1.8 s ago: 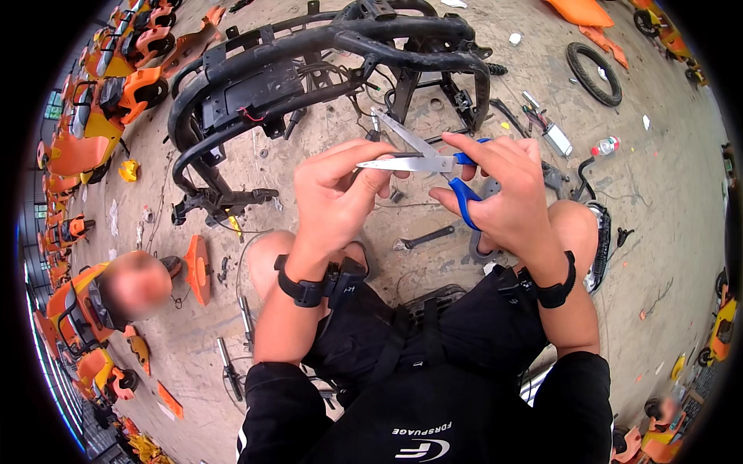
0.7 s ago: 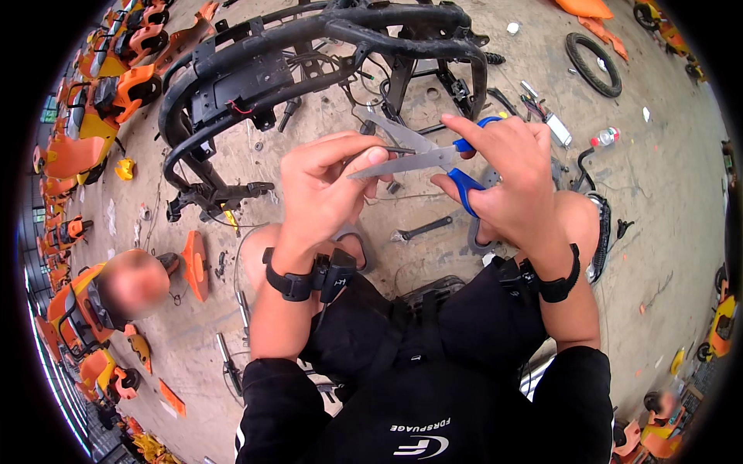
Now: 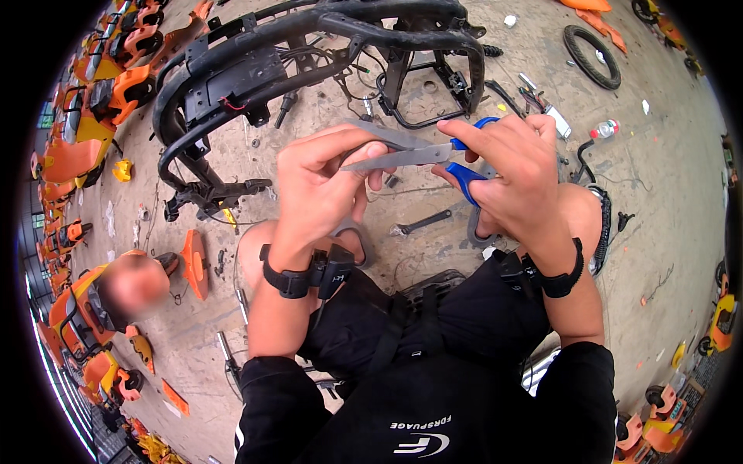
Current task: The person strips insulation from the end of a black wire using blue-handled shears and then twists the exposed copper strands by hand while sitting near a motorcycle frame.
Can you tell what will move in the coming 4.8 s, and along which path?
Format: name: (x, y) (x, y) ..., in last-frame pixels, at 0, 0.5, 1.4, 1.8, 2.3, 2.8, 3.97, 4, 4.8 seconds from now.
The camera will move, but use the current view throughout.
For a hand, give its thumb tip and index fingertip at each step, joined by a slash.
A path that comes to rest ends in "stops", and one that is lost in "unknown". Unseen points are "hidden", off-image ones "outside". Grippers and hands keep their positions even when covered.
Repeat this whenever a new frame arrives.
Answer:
blue-handled shears: (442, 153) (441, 154) (440, 150) (464, 146) (462, 122) (462, 109) (420, 131) (422, 131) (489, 109)
short black wire with red core: (390, 146) (392, 147) (391, 149) (390, 136) (410, 169) (408, 157) (413, 160) (416, 159) (427, 144)
left hand: (383, 147)/(393, 147) (383, 148)/(395, 144) (381, 143)/(394, 142) (377, 138)/(391, 138) (394, 162)/(402, 172) (396, 159)/(405, 158) (405, 162)/(411, 159) (405, 161)/(412, 158) (415, 152)/(423, 149)
right hand: (454, 170)/(451, 127) (452, 174)/(451, 132) (454, 169)/(461, 141) (441, 173)/(440, 128) (434, 175)/(421, 140) (443, 161)/(420, 139) (421, 169)/(428, 124) (422, 170)/(428, 126) (445, 158)/(453, 118)

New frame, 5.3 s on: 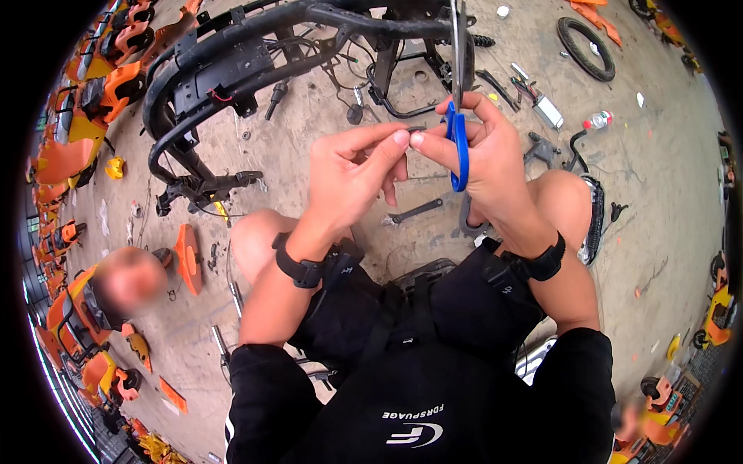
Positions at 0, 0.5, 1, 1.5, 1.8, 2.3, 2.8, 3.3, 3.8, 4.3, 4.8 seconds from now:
blue-handled shears: (457, 102) (445, 125) (429, 148) (451, 131) (448, 141) (447, 152) (446, 165) (445, 170) (430, 166) (433, 165) (425, 165)
short black wire with red core: (414, 129) (376, 123) (383, 142) (378, 143) (344, 140) (344, 147) (344, 154) (349, 153) (331, 110) (342, 122) (341, 118)
left hand: (404, 135)/(413, 132) (364, 127)/(376, 126) (371, 150)/(379, 143) (356, 137)/(371, 157) (329, 134)/(340, 152) unknown
right hand: (419, 139)/(438, 111) (449, 157)/(451, 103) (441, 166)/(437, 125) (438, 164)/(436, 121) (454, 164)/(450, 129) (458, 169)/(455, 142) (456, 180)/(453, 156) (451, 189)/(454, 166) (421, 197)/(432, 183) (427, 180)/(440, 155) (419, 196)/(430, 174)

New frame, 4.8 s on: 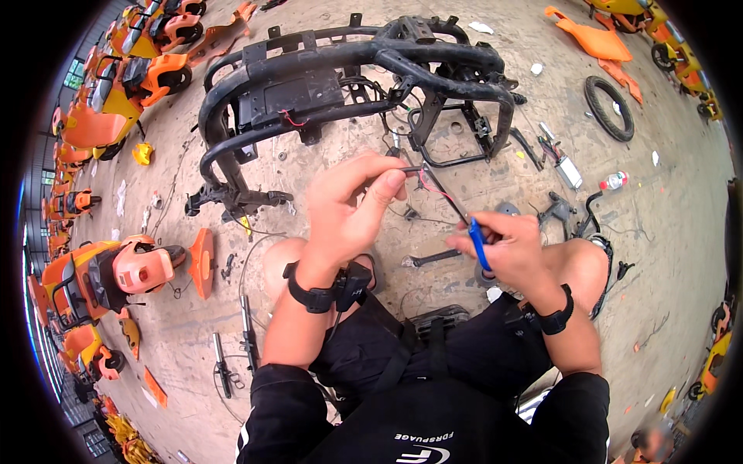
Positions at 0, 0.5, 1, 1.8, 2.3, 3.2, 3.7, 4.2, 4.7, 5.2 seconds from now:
blue-handled shears: (464, 219) (468, 221) (473, 206) (564, 155) (483, 195) (481, 201) (470, 214) (487, 196) (486, 175) (460, 173)
short black wire with red core: (407, 169) (412, 170) (397, 161) (412, 205) (404, 168) (402, 172) (397, 184) (391, 177) (437, 215) (448, 234)
left hand: (402, 173)/(405, 169) (408, 175)/(411, 171) (418, 167)/(429, 189) (419, 216)/(430, 217) (413, 184)/(424, 180) (408, 187)/(418, 183) (398, 199)/(402, 198) (392, 187)/(397, 197) (434, 224)/(431, 238) (427, 209)/(431, 235)
right hand: (456, 246)/(467, 227) (463, 244)/(475, 229) (475, 219)/(487, 209) (524, 181)/(531, 180) (484, 219)/(493, 187) (499, 217)/(496, 195) (493, 228)/(489, 214) (476, 230)/(483, 228) (456, 212)/(453, 175) (444, 218)/(443, 186)

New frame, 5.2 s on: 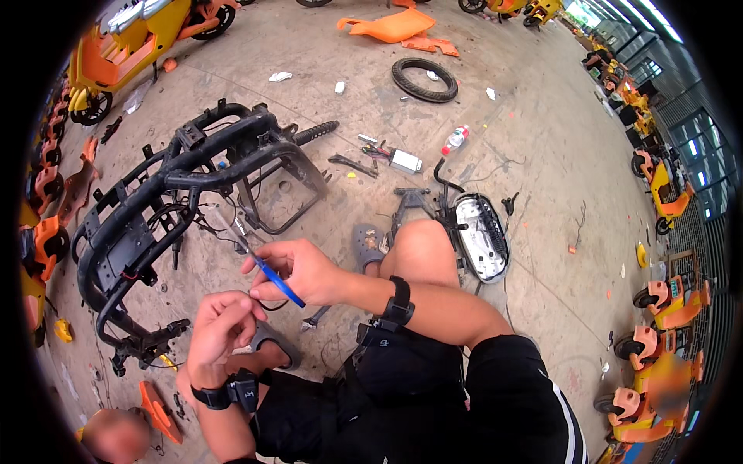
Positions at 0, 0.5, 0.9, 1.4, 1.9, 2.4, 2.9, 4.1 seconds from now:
blue-handled shears: (251, 253) (297, 211) (297, 212) (283, 222) (272, 225) (270, 229) (268, 258) (269, 267)
short black wire with red core: (269, 306) (278, 272) (251, 261) (253, 266) (249, 273) (246, 267) (228, 283) (227, 275)
left hand: (240, 297)/(258, 314) (279, 291)/(262, 266) (261, 276)/(257, 261) (246, 275)/(256, 269) (244, 276)/(249, 269) (229, 274)/(238, 269) (219, 281)/(228, 276) (217, 275)/(230, 276)
right hand: (255, 297)/(246, 270) (275, 246)/(276, 231) (272, 254)/(274, 227) (262, 265)/(266, 233) (268, 261)/(262, 244) (263, 271)/(262, 251) (284, 277)/(265, 250) (286, 279)/(270, 257)

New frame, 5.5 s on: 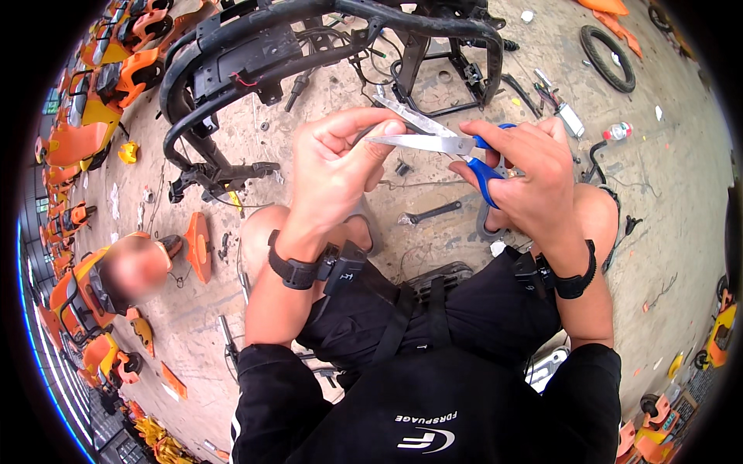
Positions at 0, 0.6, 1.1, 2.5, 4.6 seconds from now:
left hand: (395, 131)/(404, 123) (396, 135)/(408, 128) (392, 146)/(413, 133) (398, 137)/(414, 133) (399, 142)/(416, 132)

